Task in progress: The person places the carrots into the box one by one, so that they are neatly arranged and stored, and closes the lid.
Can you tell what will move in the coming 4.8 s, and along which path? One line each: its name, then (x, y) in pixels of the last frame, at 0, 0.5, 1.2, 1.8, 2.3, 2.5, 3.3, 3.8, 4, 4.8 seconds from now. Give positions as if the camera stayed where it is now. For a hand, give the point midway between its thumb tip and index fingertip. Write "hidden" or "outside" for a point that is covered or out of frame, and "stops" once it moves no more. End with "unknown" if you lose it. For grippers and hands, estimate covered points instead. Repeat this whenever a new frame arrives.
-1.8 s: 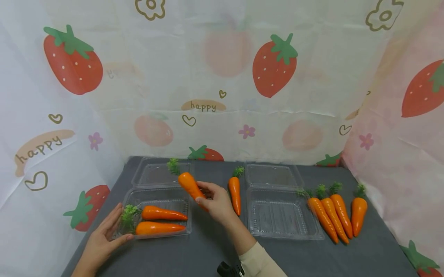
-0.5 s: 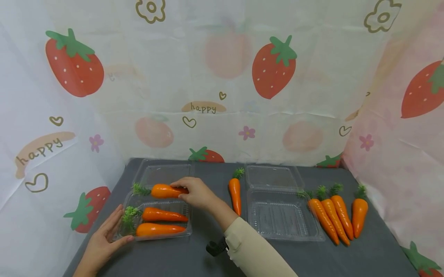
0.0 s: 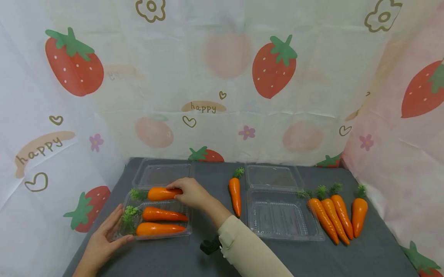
orange toy carrot: (161, 194) (160, 198) (158, 201) stops
right hand: (171, 189) (169, 192) (167, 194) (167, 196) (167, 197) (167, 197) (170, 193) (180, 193) (185, 193) (208, 189)

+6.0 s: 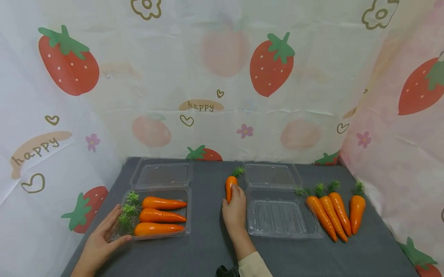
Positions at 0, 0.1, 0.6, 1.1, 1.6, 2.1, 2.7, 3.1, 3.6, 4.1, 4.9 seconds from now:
orange toy carrot: (232, 190) (231, 190) (228, 189) (225, 187) (220, 184) (214, 183) (209, 183) (202, 184) (193, 188) (182, 194) (165, 206)
right hand: (225, 188) (226, 188) (225, 189) (225, 188) (221, 185) (217, 184) (214, 184) (208, 186) (201, 190) (192, 193) (177, 202)

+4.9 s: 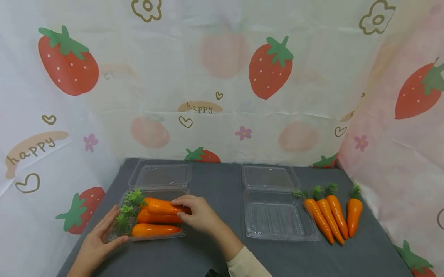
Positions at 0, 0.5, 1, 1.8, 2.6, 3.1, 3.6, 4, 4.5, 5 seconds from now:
orange toy carrot: (162, 208) (155, 214) (151, 217) (149, 219) (150, 219) (151, 218) stops
left hand: (130, 215) (130, 215) (130, 215) (129, 214) (129, 215) (129, 215) (130, 215) (129, 215) (126, 214) (119, 196)
right hand: (174, 204) (168, 207) (164, 211) (161, 213) (162, 215) (163, 214) (164, 213) (167, 207) (177, 200) (185, 189)

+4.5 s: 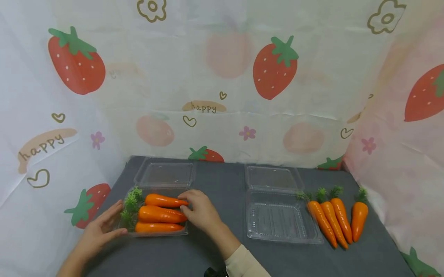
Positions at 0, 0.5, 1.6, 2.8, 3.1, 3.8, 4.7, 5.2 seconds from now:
left hand: (130, 211) (123, 193) (138, 180) (141, 182) (141, 182) stops
right hand: (180, 198) (188, 188) (194, 178) (195, 180) (196, 180) (197, 180) (194, 184) (195, 186)

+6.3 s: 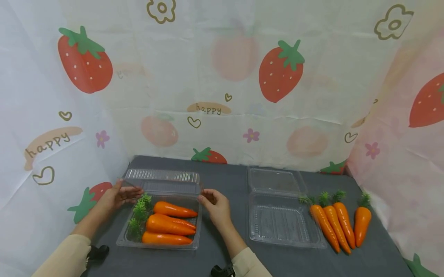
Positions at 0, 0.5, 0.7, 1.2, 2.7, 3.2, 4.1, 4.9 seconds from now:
orange toy carrot: (169, 209) (170, 210) (170, 210) (170, 209) (174, 193) stops
orange toy carrot: (164, 224) (164, 225) (164, 225) (165, 224) (171, 205) stops
clear plastic clamshell box: (162, 215) (162, 217) (163, 218) (162, 216) (167, 200) stops
left hand: (137, 182) (140, 184) (140, 188) (139, 189) (143, 185) (141, 190) (138, 203) (141, 210)
right hand: (200, 190) (203, 190) (200, 191) (201, 191) (203, 180) (203, 190) (200, 206) (197, 211)

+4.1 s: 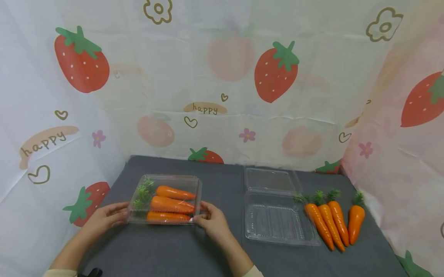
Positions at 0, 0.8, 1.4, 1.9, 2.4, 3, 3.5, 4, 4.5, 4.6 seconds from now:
orange toy carrot: (171, 192) (171, 192) (173, 187) (174, 185) stops
orange toy carrot: (167, 205) (168, 205) (170, 199) (170, 196) stops
clear plastic clamshell box: (164, 200) (165, 200) (168, 194) (167, 191) stops
left hand: (134, 203) (137, 210) (140, 204) (140, 201) (141, 199) (139, 199) (133, 202) (141, 204) (170, 201) (176, 201)
right hand: (196, 205) (194, 210) (193, 205) (194, 202) (194, 200) (196, 199) (199, 201) (201, 200) (217, 201) (221, 201)

